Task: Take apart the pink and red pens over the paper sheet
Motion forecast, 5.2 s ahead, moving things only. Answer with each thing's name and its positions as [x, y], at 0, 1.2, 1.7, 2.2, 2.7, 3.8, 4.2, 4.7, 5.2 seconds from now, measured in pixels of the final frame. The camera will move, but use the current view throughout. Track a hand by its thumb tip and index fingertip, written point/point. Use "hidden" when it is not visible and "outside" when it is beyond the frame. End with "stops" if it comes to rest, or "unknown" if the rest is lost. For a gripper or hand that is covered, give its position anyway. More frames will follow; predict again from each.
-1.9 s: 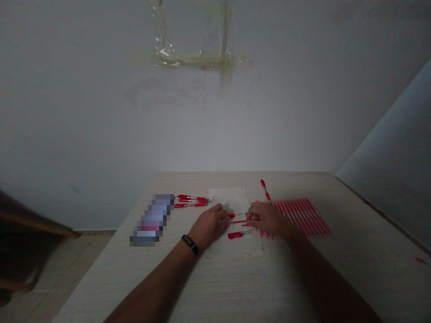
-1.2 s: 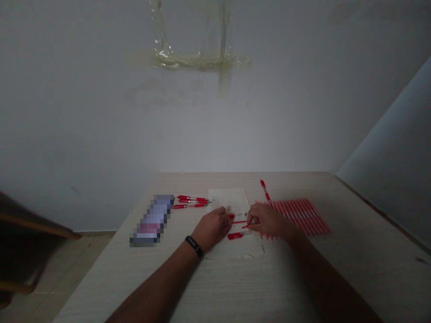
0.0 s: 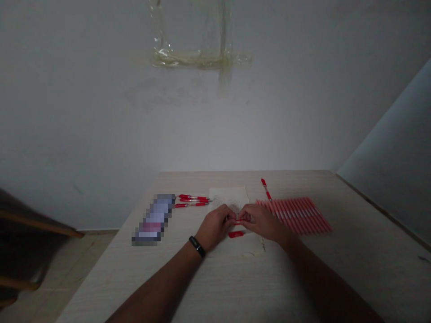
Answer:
red and clear pen cap: [238, 234] [232, 216] [232, 218] [228, 217] [224, 221] [232, 229] [233, 229] [232, 229] [227, 224]
left hand: [235, 221]/[234, 221] [231, 220]/[235, 217] [231, 223]/[236, 218] [227, 220]/[230, 215] [230, 227]/[233, 223] [232, 233]/[237, 229] [231, 231]/[236, 229] [232, 232]/[235, 229] [229, 228]/[230, 226]
right hand: [242, 223]/[240, 221] [250, 211]/[249, 210] [247, 214]/[243, 210] [248, 213]/[245, 213] [247, 212]/[245, 214] [247, 224]/[247, 224] [248, 222]/[247, 223] [247, 221]/[247, 222] [238, 216]/[236, 212]

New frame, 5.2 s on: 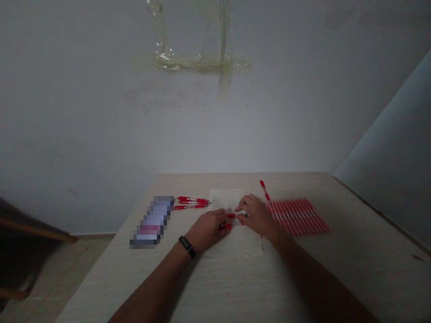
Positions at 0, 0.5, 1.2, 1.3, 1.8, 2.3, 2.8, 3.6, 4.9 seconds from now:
clear pen barrel with red grip: [231, 215] [234, 208] [238, 209] [238, 209] [238, 210] [238, 212] stops
red and clear pen cap: [227, 226] [222, 217] stops
left hand: [229, 229]/[230, 228] [222, 222]/[225, 219] [221, 219]/[223, 218] [222, 219]/[224, 217] [221, 217]/[226, 215] [222, 217]/[227, 216] stops
right hand: [238, 217]/[236, 213] [241, 211]/[240, 210] [248, 209]/[246, 208] [248, 209]/[246, 209] [247, 211]/[246, 210] [246, 211]/[246, 211] [246, 210]/[246, 212] [245, 216]/[246, 213] [242, 213]/[249, 220]

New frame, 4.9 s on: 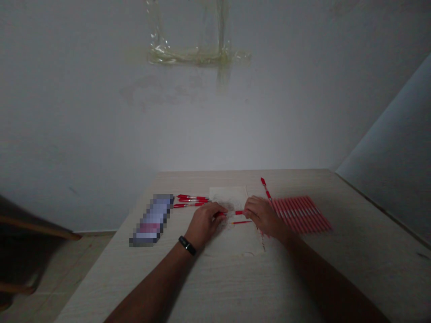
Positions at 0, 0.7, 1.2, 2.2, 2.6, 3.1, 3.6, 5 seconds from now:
clear pen barrel with red grip: [236, 213] [234, 215] [232, 213] [225, 209] [222, 207] [227, 214] [229, 213] [231, 217]
red ink refill: [240, 223] [240, 223] [240, 222] [245, 205] [245, 203] [241, 210] [239, 211] hidden
left hand: [224, 217]/[227, 214] [229, 219]/[231, 215] [227, 219]/[227, 218] [221, 215]/[221, 214] [219, 213]/[218, 212] [221, 218]/[223, 216] [223, 217]/[225, 216] [227, 220]/[227, 220]
right hand: [242, 211]/[249, 218] [239, 216]/[244, 220] [241, 222]/[243, 222] [246, 207]/[243, 207] [247, 205]/[244, 205] [246, 208]/[242, 211] [245, 212]/[246, 210] [247, 215]/[245, 211]

